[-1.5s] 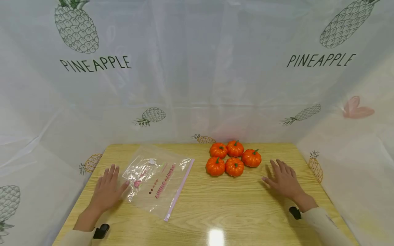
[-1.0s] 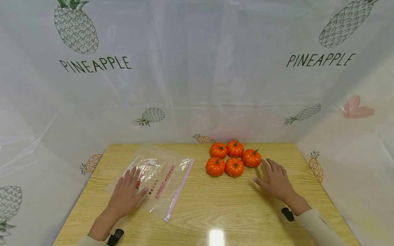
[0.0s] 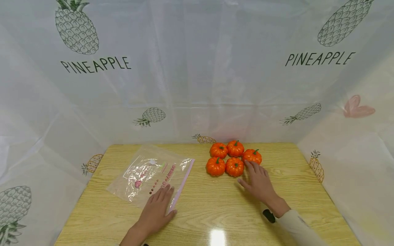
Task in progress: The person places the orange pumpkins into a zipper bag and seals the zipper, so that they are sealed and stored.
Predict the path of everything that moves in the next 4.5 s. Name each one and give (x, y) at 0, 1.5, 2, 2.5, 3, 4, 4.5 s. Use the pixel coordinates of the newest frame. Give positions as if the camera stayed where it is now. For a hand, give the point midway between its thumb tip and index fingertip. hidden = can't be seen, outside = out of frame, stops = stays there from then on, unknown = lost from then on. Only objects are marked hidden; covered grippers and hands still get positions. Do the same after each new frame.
small orange pumpkin: (235, 167) (234, 168) (234, 169) (236, 173) (226, 180) (188, 194) (180, 195)
right hand: (245, 172) (239, 171) (240, 172) (242, 176) (231, 184) (190, 198) (182, 199)

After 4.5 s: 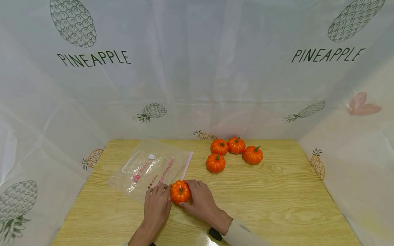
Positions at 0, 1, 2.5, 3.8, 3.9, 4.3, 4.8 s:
small orange pumpkin: (180, 192) (174, 188) (169, 183) stops
right hand: (183, 196) (176, 191) (176, 186) (203, 177) (207, 175) (220, 169) (217, 167)

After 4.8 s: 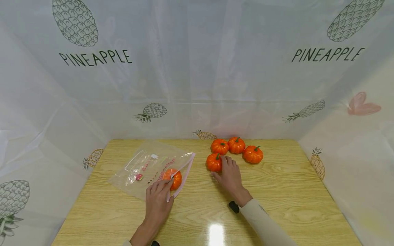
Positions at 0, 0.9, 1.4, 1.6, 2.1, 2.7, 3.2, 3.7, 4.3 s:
small orange pumpkin: (214, 163) (207, 172) (193, 183) (188, 185) (182, 184) (179, 185) (180, 184) (177, 182) (174, 182)
right hand: (218, 167) (210, 175) (194, 187) (190, 189) (183, 188) (179, 187) (183, 188) (180, 186) (178, 186)

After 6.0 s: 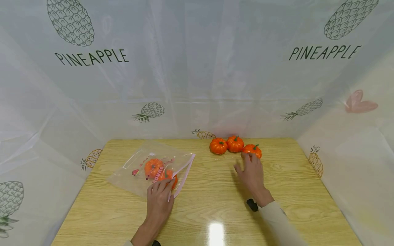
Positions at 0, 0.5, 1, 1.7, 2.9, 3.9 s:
small orange pumpkin: (252, 152) (251, 153) (251, 153) (248, 160) (210, 178) (186, 185)
right hand: (241, 162) (251, 156) (251, 154) (249, 161) (208, 183) (185, 187)

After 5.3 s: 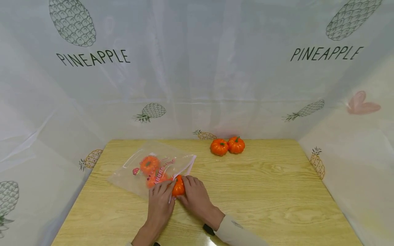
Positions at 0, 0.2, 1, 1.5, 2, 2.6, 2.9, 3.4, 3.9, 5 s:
small orange pumpkin: (178, 186) (176, 185) (170, 183) (166, 183) stops
small orange pumpkin: (236, 145) (236, 145) (236, 145) (236, 145) (236, 145) (236, 145) (236, 145) (236, 145) (237, 147) (231, 164)
right hand: (179, 189) (177, 188) (177, 190) (189, 183) (218, 166) (235, 153) (235, 150) (235, 149) (238, 150) (231, 167)

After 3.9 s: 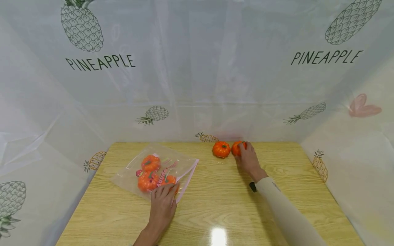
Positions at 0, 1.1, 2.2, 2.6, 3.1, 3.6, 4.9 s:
small orange pumpkin: (239, 149) (234, 165) (191, 181) (188, 180) (186, 179) (184, 177) (180, 170)
right hand: (240, 152) (234, 169) (191, 184) (187, 183) (186, 181) stops

